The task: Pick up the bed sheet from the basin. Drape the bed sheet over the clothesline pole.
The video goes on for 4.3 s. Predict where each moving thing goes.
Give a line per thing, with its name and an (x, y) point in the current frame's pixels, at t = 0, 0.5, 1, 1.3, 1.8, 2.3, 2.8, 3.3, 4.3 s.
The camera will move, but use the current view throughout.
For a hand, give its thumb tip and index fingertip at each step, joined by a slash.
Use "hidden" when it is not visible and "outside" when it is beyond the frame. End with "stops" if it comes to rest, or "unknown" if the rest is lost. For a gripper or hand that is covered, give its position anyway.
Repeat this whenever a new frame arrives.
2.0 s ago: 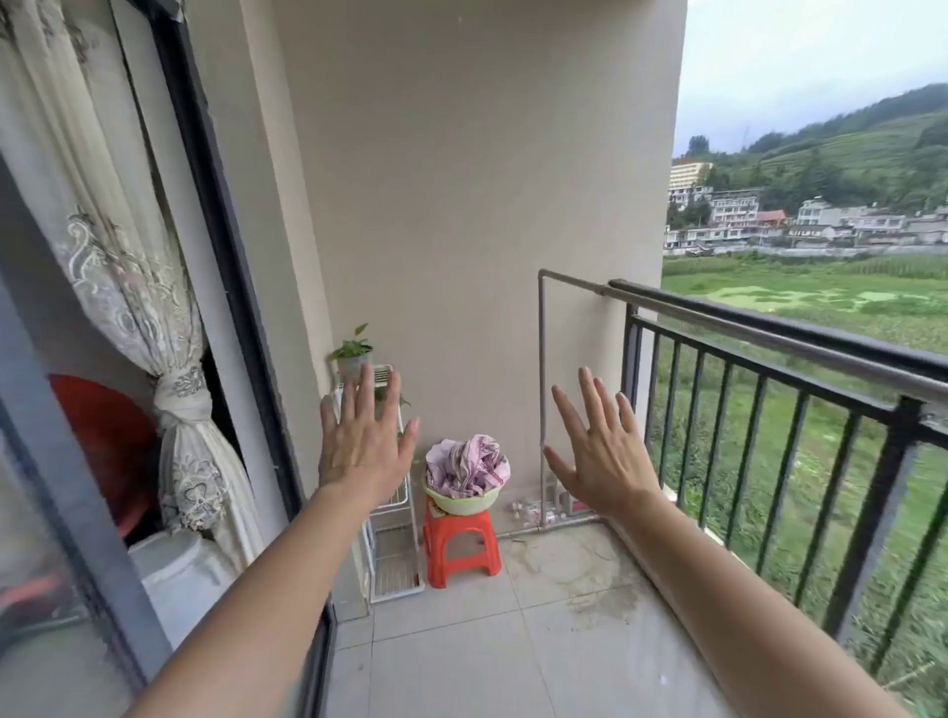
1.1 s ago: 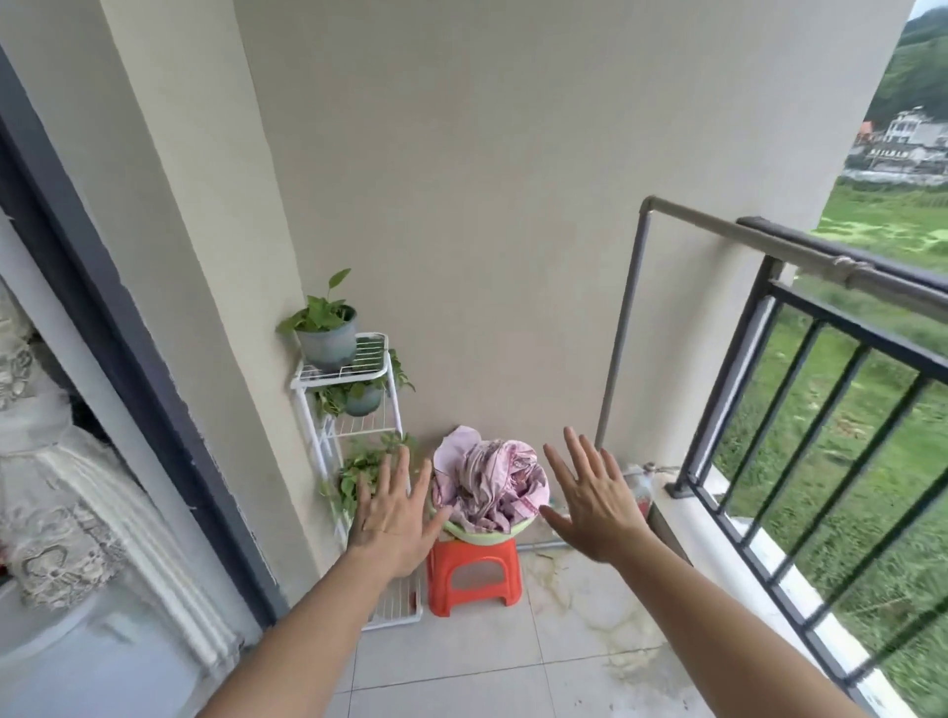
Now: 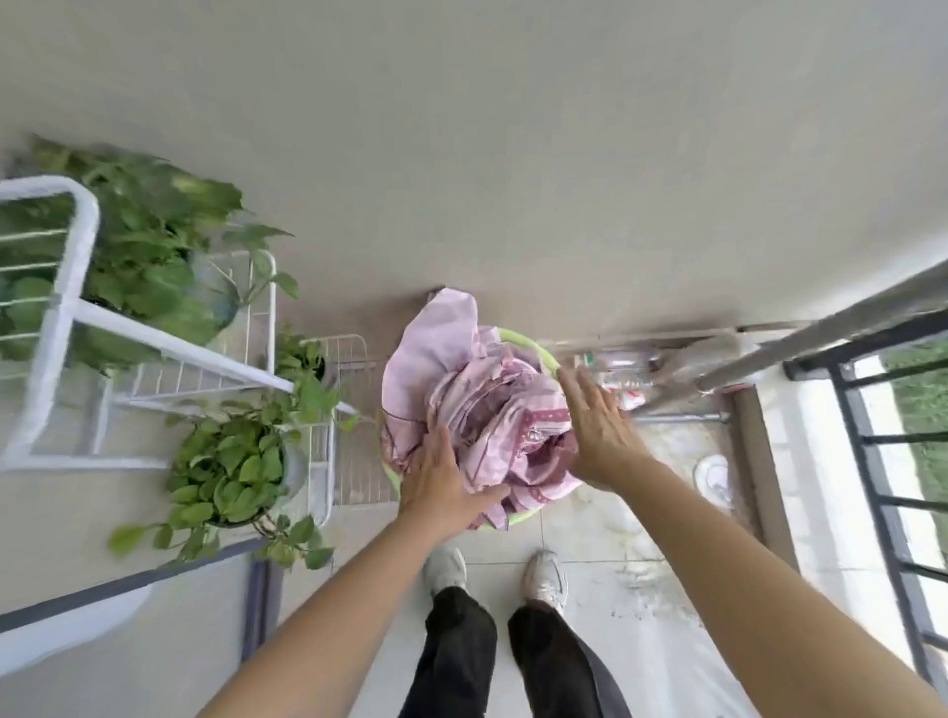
pink patterned bed sheet: (486, 412) (478, 419) (466, 404) (431, 342) hidden hidden hidden outside hidden
left hand: (510, 487)/(440, 417) (452, 460)/(440, 423) (431, 409)/(403, 387) (351, 179)/(246, 83) unknown
right hand: (575, 453)/(565, 366) (515, 451)/(513, 388) (506, 409)/(523, 372) (544, 227)/(560, 39) unknown

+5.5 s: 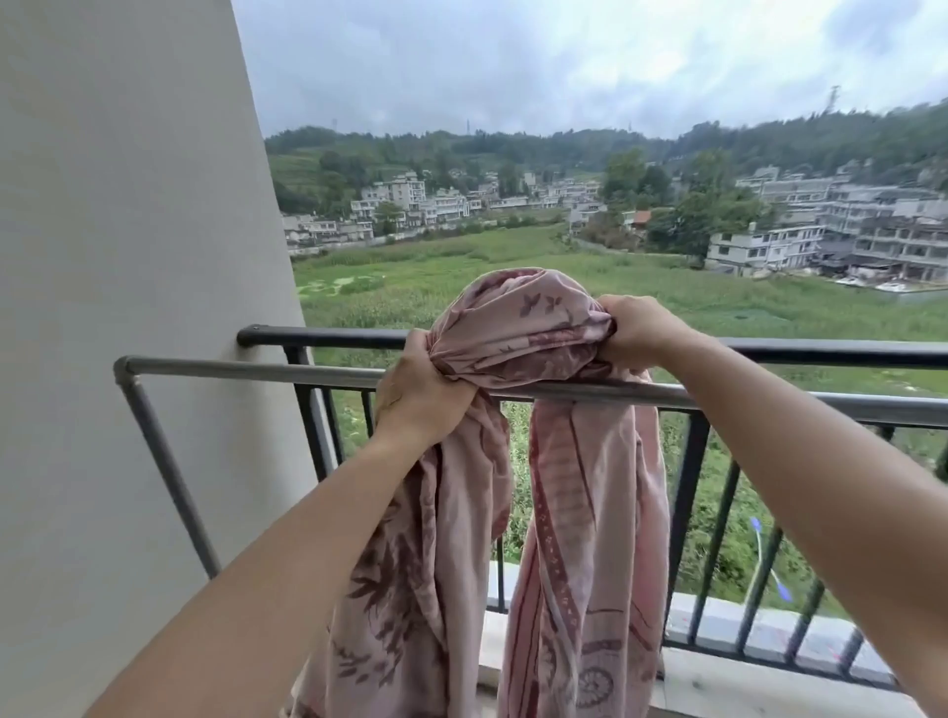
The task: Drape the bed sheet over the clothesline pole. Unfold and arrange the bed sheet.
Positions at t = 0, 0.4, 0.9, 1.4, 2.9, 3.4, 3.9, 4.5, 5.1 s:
pink patterned bed sheet: (481, 489) (759, 536) (804, 589) (775, 599) (668, 574) (671, 572) (708, 567) (694, 551) (492, 510)
left hand: (480, 358)/(448, 353) (738, 403)/(672, 370) (724, 398)/(699, 389) (740, 399)/(704, 420) (534, 361)/(494, 347) (448, 358)/(442, 373) (610, 335)/(597, 347) (462, 384)/(451, 391) (222, 330)/(238, 356)
right hand: (598, 340)/(597, 341) (823, 345)/(808, 320) (912, 418)/(926, 381) (888, 435)/(866, 470) (813, 384)/(824, 380) (836, 369)/(829, 368) (839, 368)/(834, 367) (630, 374)/(624, 369) (413, 347)/(408, 346)

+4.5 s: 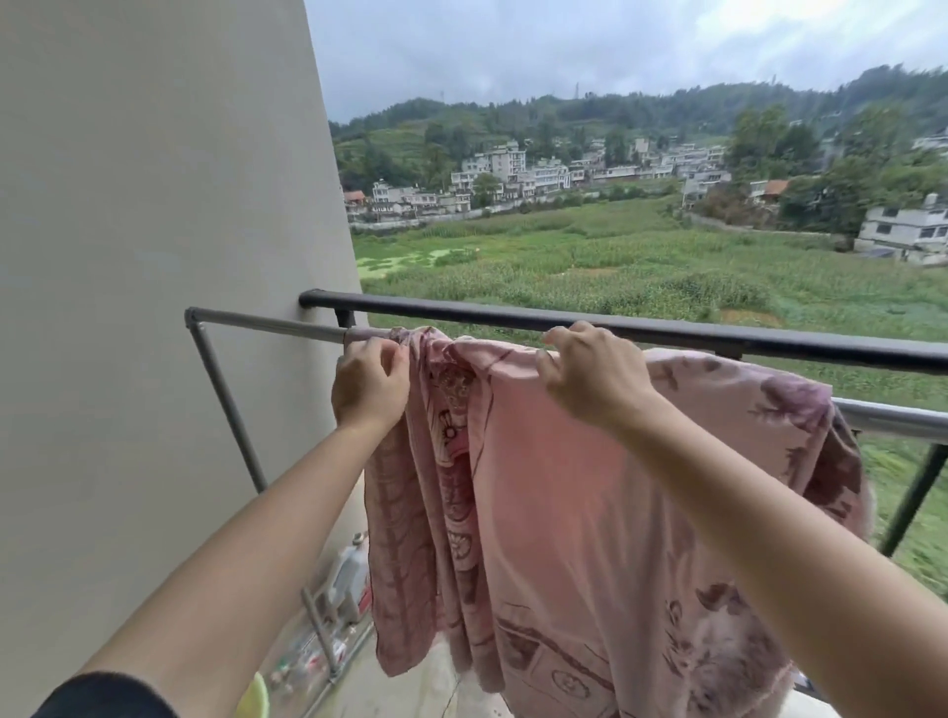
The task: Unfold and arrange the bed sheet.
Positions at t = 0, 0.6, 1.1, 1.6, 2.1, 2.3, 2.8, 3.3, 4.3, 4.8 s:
pink patterned bed sheet: (585, 518) (507, 489) (433, 472) (409, 459) (393, 435) (372, 410) (398, 456) (438, 466) (466, 480) (477, 497)
left hand: (402, 346)/(397, 352) (238, 289)/(251, 311) (195, 304)/(202, 323) (243, 311)/(246, 324) (203, 305)/(206, 316) (164, 278)/(175, 289) (204, 299)/(196, 309) (193, 301)/(192, 312) (217, 310)/(224, 314) (237, 378)/(243, 366)
right hand: (540, 348)/(550, 344) (387, 313)/(388, 312) (293, 319)/(296, 336) (296, 266)/(298, 275) (266, 283)/(266, 292) (222, 249)/(223, 256) (215, 297)/(237, 316) (250, 331)/(291, 332) (253, 352)/(293, 323) (256, 344)/(283, 313)

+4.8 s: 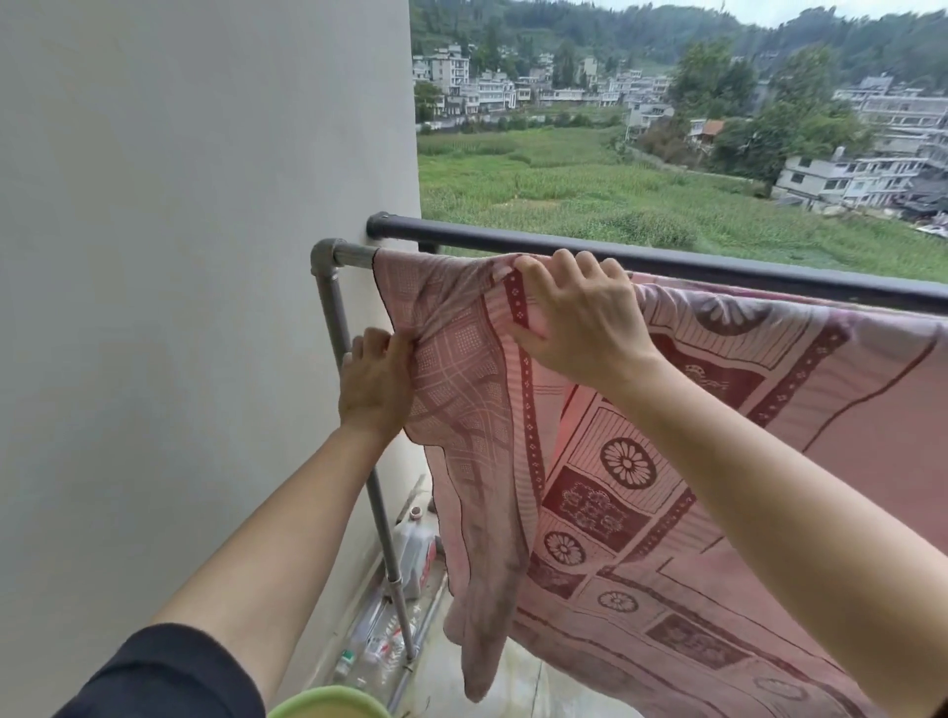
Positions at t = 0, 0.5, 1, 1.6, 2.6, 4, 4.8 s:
pink patterned bed sheet: (667, 496) (665, 477) (664, 488) (713, 517) (713, 517) (899, 577) (891, 580)
left hand: (400, 361)/(402, 341) (359, 242)/(361, 277) (311, 239)/(308, 258) (469, 257)/(460, 243) (868, 248)/(839, 216) outside outside
right hand: (502, 315)/(533, 261) (537, 285)/(541, 275) (601, 320)/(592, 298) (714, 354)/(720, 320) outside outside outside

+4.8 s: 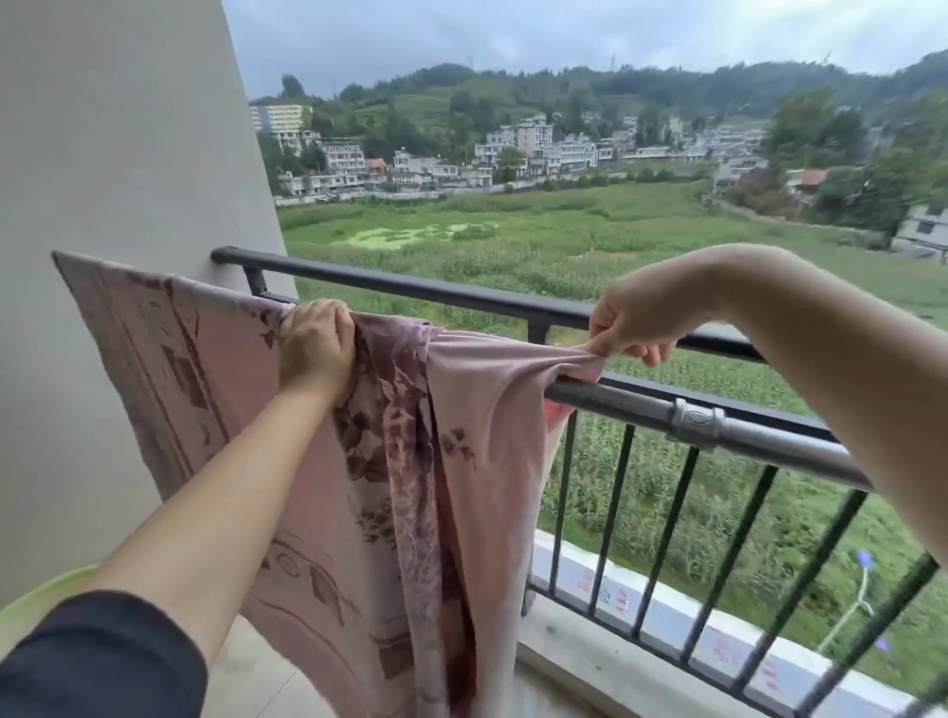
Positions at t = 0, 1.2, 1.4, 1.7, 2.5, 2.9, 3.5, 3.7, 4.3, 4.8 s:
pink patterned bed sheet: (363, 481) (392, 496) (381, 475) (364, 440) (314, 466) (316, 454) (296, 472) (296, 472) (314, 467) (332, 466)
left hand: (338, 308)/(342, 324) (442, 349)/(394, 359) (355, 281)/(316, 308) (152, 227)/(119, 212) (306, 371)/(303, 385) (204, 247)/(221, 245) (155, 215)/(184, 228) (173, 236)/(196, 248) (292, 374)/(259, 369) (350, 412)/(333, 415)
right hand: (589, 344)/(612, 365) (591, 304)/(586, 346) (519, 251)/(516, 265) (382, 200)/(377, 177) (353, 316)/(365, 328) (386, 232)/(387, 252) (368, 281)/(399, 295) (407, 233)/(428, 259) (354, 324)/(363, 327) (361, 300)/(362, 304)

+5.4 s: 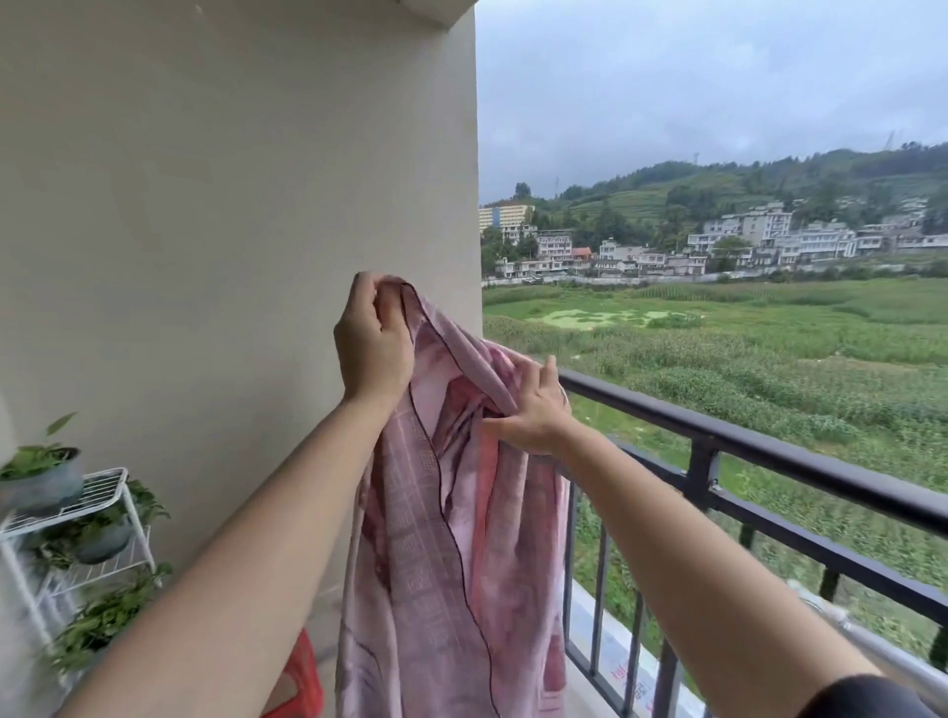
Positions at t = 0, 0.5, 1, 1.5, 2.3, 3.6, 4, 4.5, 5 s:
pink patterned bed sheet: (452, 511) (476, 563) (479, 618) outside hidden hidden hidden hidden hidden
left hand: (384, 289)/(398, 294) (479, 380)/(475, 400) (643, 569)/(638, 598) outside unknown
right hand: (478, 424)/(512, 369) (690, 353)/(679, 347) outside/(910, 497) outside unknown

